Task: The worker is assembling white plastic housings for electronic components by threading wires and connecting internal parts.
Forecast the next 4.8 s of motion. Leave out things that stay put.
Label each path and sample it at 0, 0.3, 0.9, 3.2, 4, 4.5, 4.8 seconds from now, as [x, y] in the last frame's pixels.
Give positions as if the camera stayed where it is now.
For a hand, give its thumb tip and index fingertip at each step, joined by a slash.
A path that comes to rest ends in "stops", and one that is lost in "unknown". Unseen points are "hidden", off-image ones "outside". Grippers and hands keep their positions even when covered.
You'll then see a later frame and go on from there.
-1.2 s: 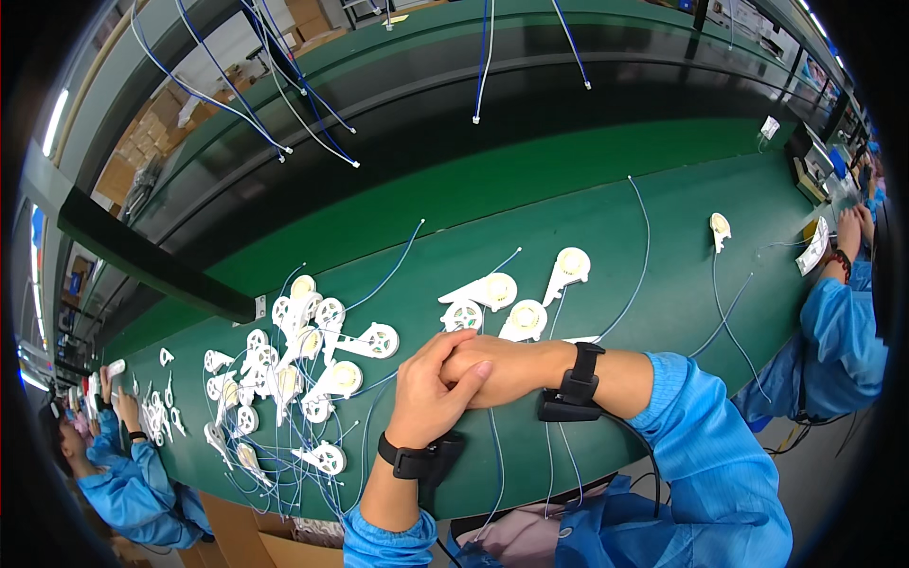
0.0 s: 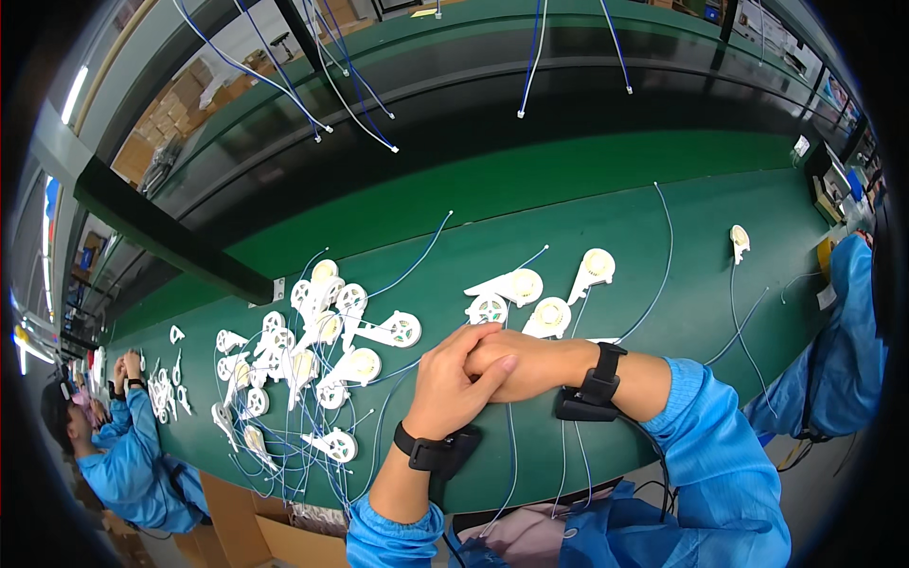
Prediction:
right hand: [476, 393]/[467, 392] [475, 394]/[467, 392] [473, 394]/[464, 393] [474, 395]/[465, 392] [482, 391]/[471, 388] [496, 384]/[478, 378] [501, 375]/[486, 368]

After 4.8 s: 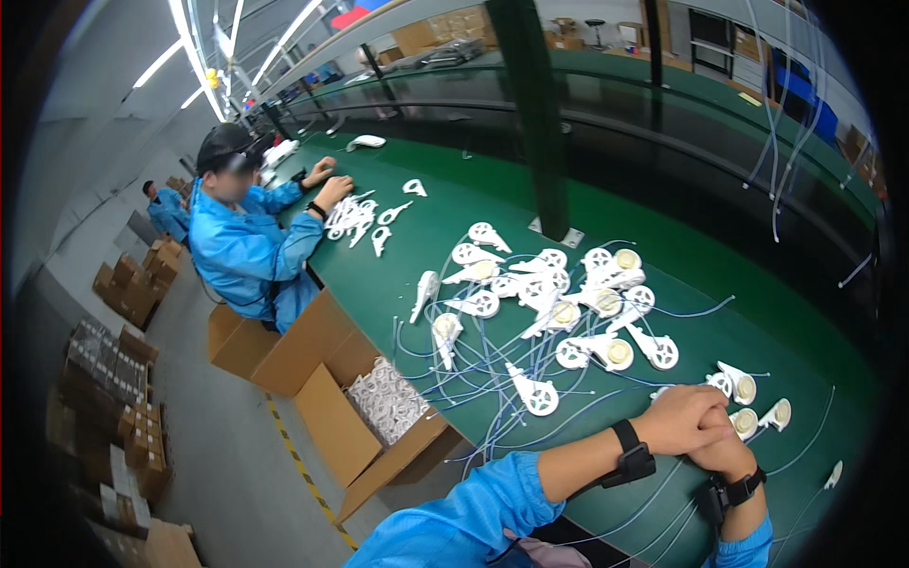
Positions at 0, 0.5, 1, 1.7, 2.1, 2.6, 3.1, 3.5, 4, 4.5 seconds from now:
left hand: [721, 433]/[719, 402] [725, 434]/[722, 404] [722, 428]/[721, 399] [705, 396]/[745, 312] [647, 312]/[682, 223] [534, 347]/[534, 216] [589, 310]/[663, 261] [540, 336]/[599, 261] [677, 349]/[709, 289] [720, 394]/[757, 351]
right hand: [674, 437]/[671, 425] [680, 438]/[676, 420] [669, 436]/[667, 424] [662, 442]/[660, 433] [662, 432]/[660, 426] [652, 465]/[650, 456] [669, 430]/[666, 416] [664, 441]/[662, 430] [675, 439]/[674, 427] [718, 427]/[722, 413]

